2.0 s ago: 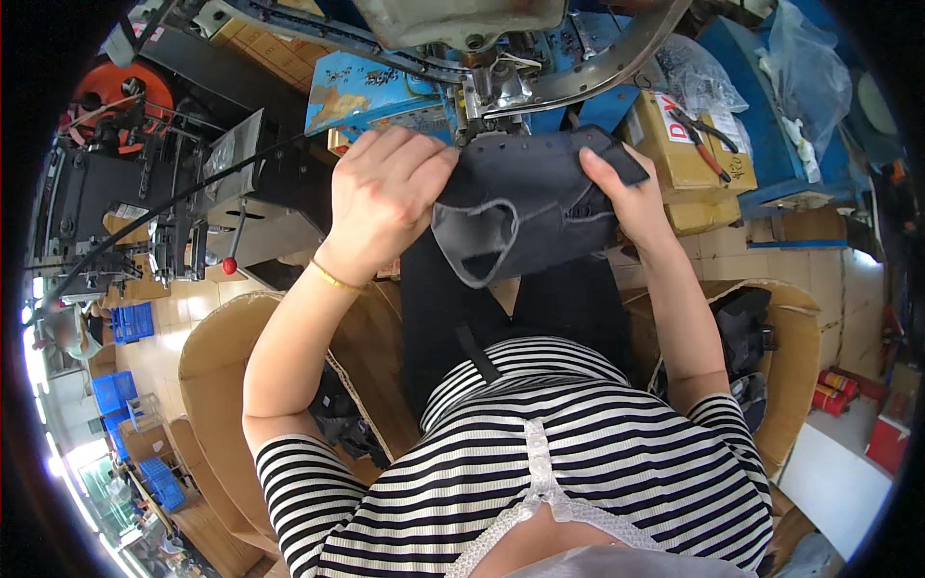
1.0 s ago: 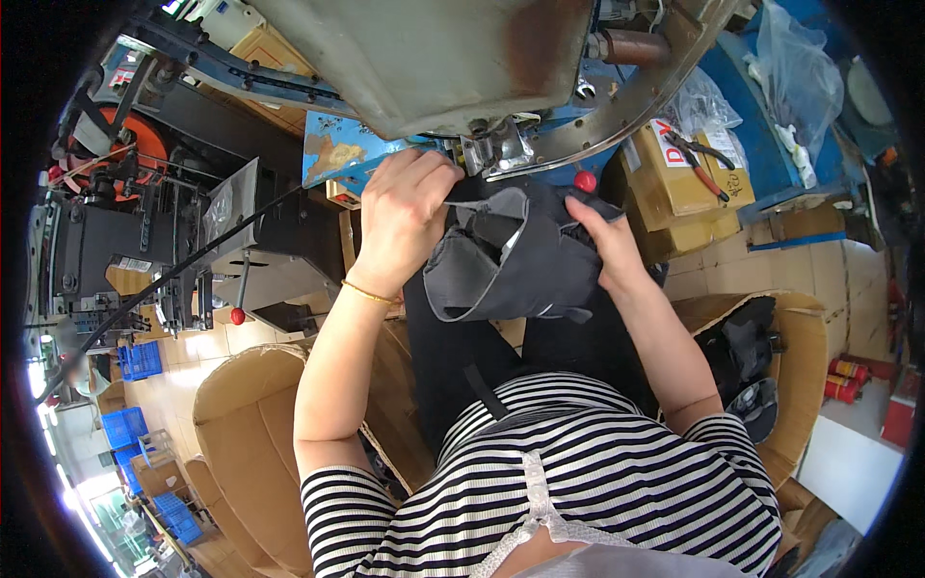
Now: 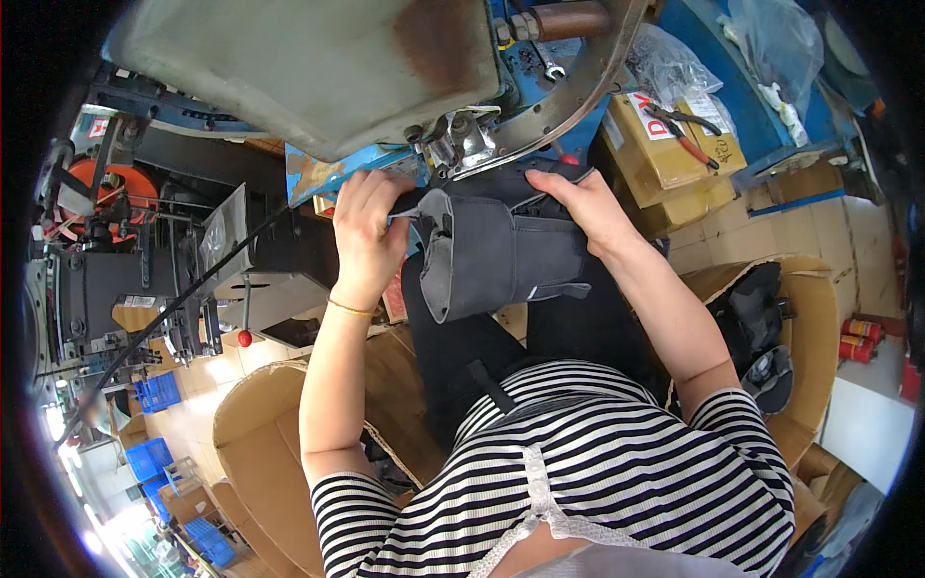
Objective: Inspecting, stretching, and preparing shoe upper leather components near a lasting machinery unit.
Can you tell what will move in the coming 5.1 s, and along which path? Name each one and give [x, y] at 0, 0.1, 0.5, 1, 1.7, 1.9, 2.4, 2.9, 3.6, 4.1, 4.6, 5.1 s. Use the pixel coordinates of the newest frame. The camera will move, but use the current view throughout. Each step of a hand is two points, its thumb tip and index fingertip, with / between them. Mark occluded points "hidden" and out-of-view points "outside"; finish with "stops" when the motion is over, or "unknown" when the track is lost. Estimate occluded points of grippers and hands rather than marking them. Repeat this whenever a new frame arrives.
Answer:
black leather boot upper: [499, 238] [500, 234] [498, 234] [497, 235] [487, 239] [489, 239] [473, 230] [476, 253] [467, 235] [475, 240] [482, 237] [479, 234]
left hand: [394, 212]/[407, 186] [394, 213]/[407, 188] [393, 218]/[408, 193] [392, 217]/[406, 192] [395, 221]/[396, 200] [400, 223]/[400, 202] [382, 229]/[383, 202] [382, 261]/[394, 230] [444, 187]/[436, 184] [447, 189]/[444, 183] [447, 174]/[441, 165] [443, 177]/[432, 170]
right hand: [531, 174]/[523, 174] [533, 174]/[523, 172] [531, 174]/[523, 179] [528, 184]/[521, 179] [508, 174]/[510, 189] [509, 174]/[510, 185] [500, 168]/[501, 169] [501, 200]/[500, 196] [508, 167]/[506, 155] [522, 168]/[519, 164] stops

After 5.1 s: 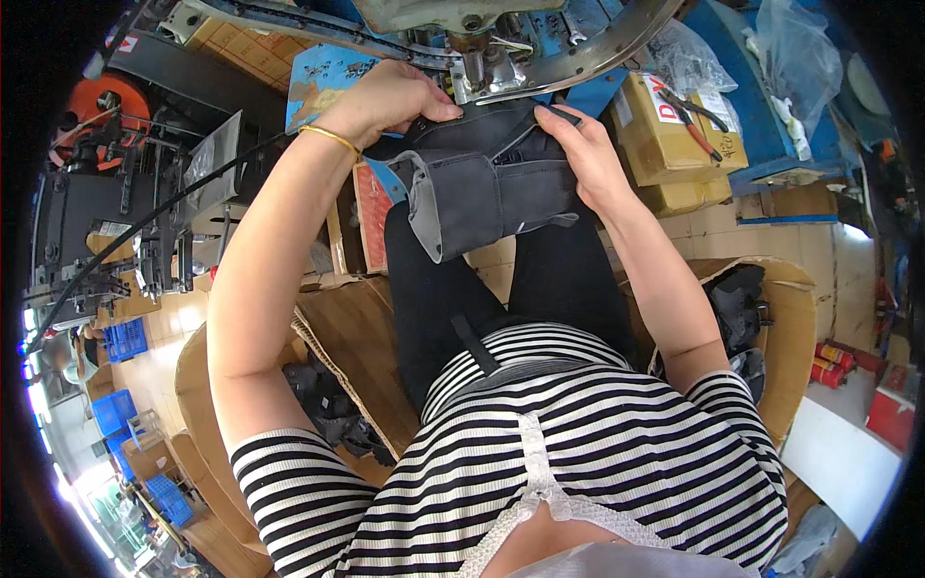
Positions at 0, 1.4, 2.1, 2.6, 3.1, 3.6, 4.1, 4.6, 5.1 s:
black leather boot upper: [484, 173] [454, 184] [425, 204] [347, 284] [332, 269] hidden hidden hidden hidden
left hand: [457, 111]/[446, 105] [460, 108]/[455, 113] [393, 135]/[365, 148] [343, 342]/[370, 346] [357, 349]/[363, 345] [323, 383]/[321, 353] [466, 310]/[456, 286] [552, 297]/[557, 281] [660, 338]/[666, 283]
right hand: [540, 109]/[529, 109] [495, 118]/[493, 122] [469, 167]/[474, 158] [396, 354]/[378, 340] [397, 334]/[372, 313] [718, 248]/[727, 238] [661, 338]/[677, 338] [737, 327]/[747, 326] [710, 330]/[718, 316]

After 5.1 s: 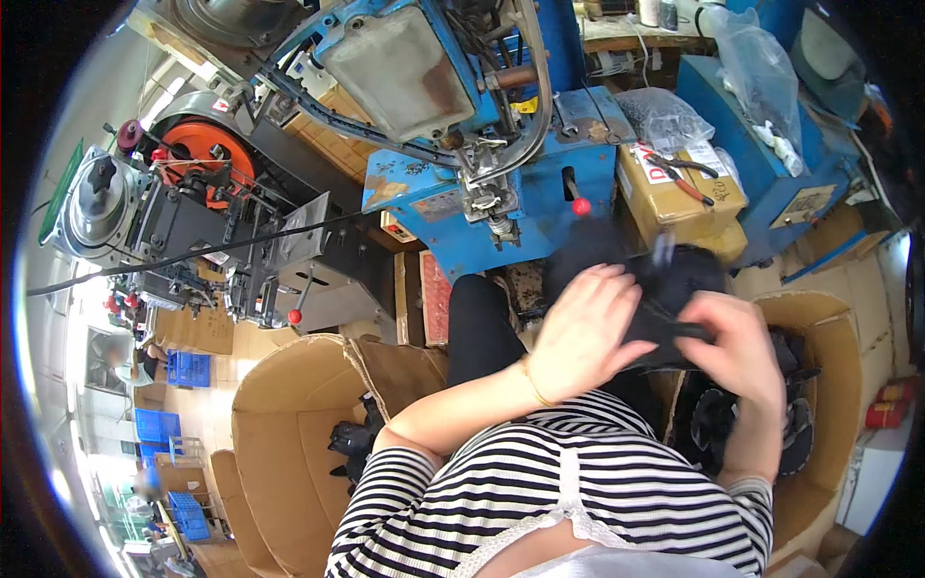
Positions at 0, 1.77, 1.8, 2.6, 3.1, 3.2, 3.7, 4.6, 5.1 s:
black leather boot upper: [650, 289] [544, 368] [544, 367] [521, 280] [514, 229] [514, 234] [515, 239] [510, 242] [507, 238]
left hand: [640, 355]/[632, 300] [536, 367]/[533, 355] [538, 367]/[534, 354] [457, 318]/[464, 267] [454, 202]/[460, 183] [455, 200]/[462, 182] [453, 215]/[466, 193] [451, 215]/[466, 194] [447, 221]/[457, 202]
right hand: [691, 343]/[696, 328] [564, 394]/[556, 357] [566, 390]/[561, 356] [543, 263]/[542, 256] [552, 199]/[550, 190] [552, 199]/[549, 191] [547, 211]/[547, 203] [544, 219]/[543, 214] [534, 203]/[535, 201]

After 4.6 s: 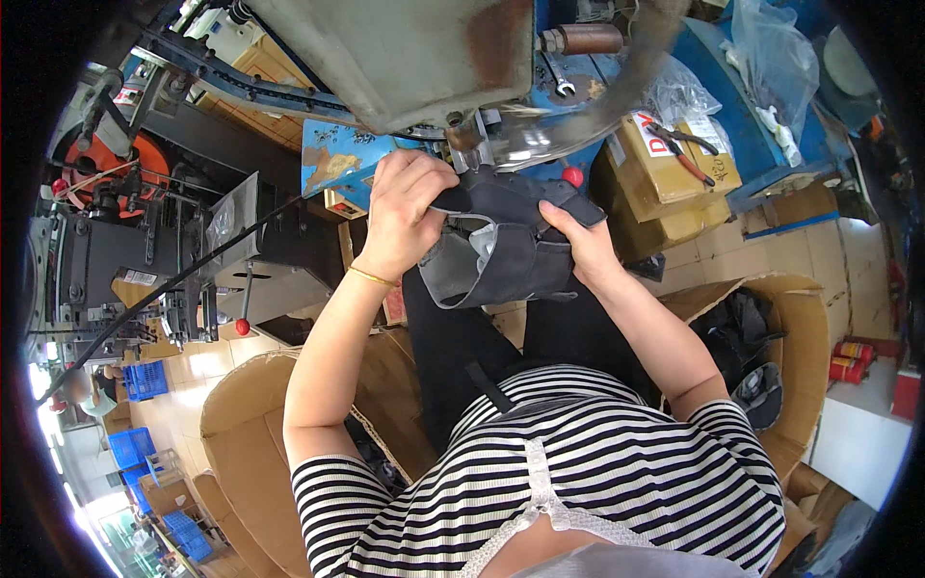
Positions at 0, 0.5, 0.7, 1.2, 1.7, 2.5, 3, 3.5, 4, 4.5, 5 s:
black leather boot upper: [506, 238] [502, 235] [502, 234] [498, 229] [497, 230] [485, 232] [472, 236] [473, 242] [463, 249] [470, 255] [451, 288]
left hand: [426, 208]/[449, 183] [422, 215]/[436, 193] [421, 216]/[436, 193] [413, 222]/[422, 200] [410, 223]/[422, 200] [405, 232]/[417, 211] [413, 233]/[403, 220] [385, 242]/[396, 222] [396, 247]/[387, 236] [393, 249]/[384, 241] [369, 284]/[377, 258]
right hand: [544, 206]/[538, 197] [534, 189]/[530, 183] [534, 193]/[531, 187] [520, 184]/[515, 175] [529, 181]/[521, 180] [527, 178]/[516, 180] [506, 178]/[506, 178] [506, 184]/[503, 185] [494, 184]/[492, 186] [494, 185]/[502, 198] [480, 262]/[501, 255]

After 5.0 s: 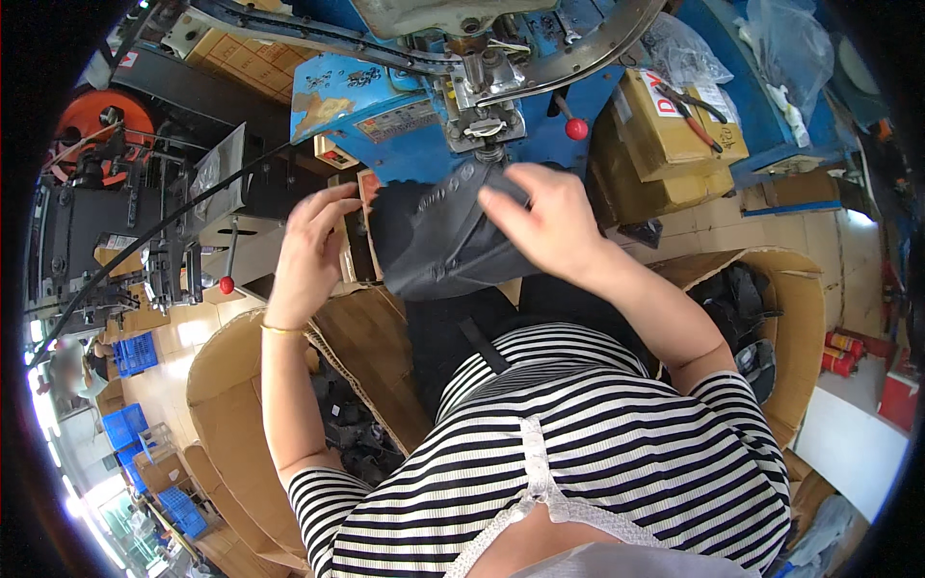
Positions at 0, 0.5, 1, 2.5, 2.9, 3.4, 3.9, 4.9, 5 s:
black leather boot upper: [448, 231] [453, 307] [539, 292] [537, 228] [526, 247] [543, 252] [532, 186] [524, 179] [514, 183]
left hand: [358, 228]/[368, 199] [366, 271]/[395, 277] [487, 329]/[499, 318] [509, 287]/[512, 256] [488, 287]/[484, 259] [501, 288]/[496, 259] [460, 145]/[451, 149] [459, 121]/[452, 132] [458, 121]/[455, 136]
right hand: [481, 203]/[503, 198] [517, 241]/[498, 243] [556, 283]/[550, 280] [535, 292]/[549, 260] [606, 224]/[612, 210] [581, 276]/[555, 246] [574, 177]/[551, 167] [572, 159]/[555, 157] [572, 161]/[555, 158]

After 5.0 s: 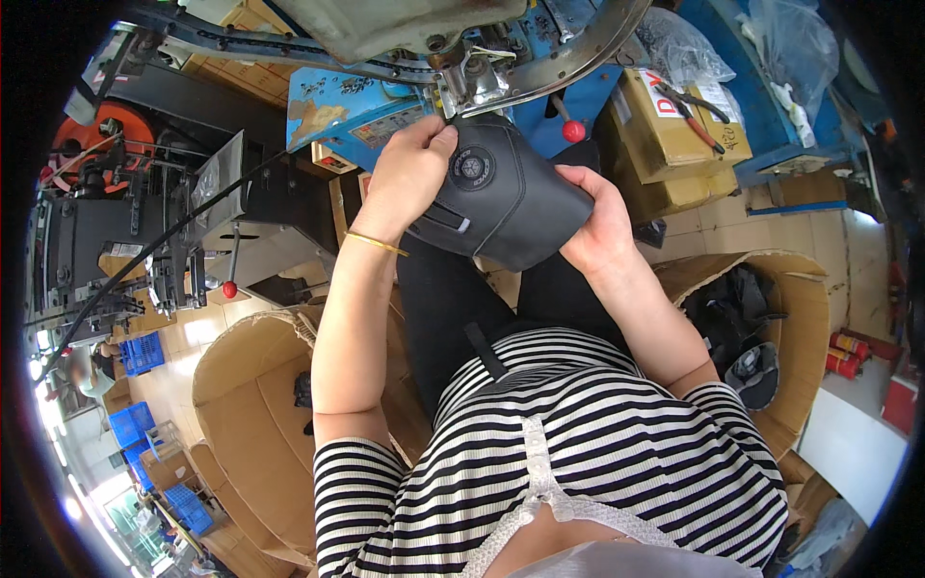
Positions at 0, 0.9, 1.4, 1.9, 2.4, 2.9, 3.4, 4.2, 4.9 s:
black leather boot upper: [506, 191] [493, 182] [496, 178] [492, 174] [489, 174] [484, 173] [483, 174] [480, 164] [474, 175]
left hand: [449, 129]/[447, 143] [447, 128]/[447, 147] [447, 128]/[445, 148] [447, 126]/[445, 135] [451, 129]/[446, 131] [438, 124]/[434, 129] [446, 130]/[429, 133] [435, 133]/[425, 130] [448, 135]/[417, 120]
right hand: [565, 167]/[547, 164] [546, 147]/[523, 150] [548, 145]/[526, 150] [521, 142]/[515, 147] [524, 146]/[516, 149] [484, 153]/[477, 144] [509, 135]/[490, 141] [463, 156]/[452, 146] [485, 163]/[468, 158]

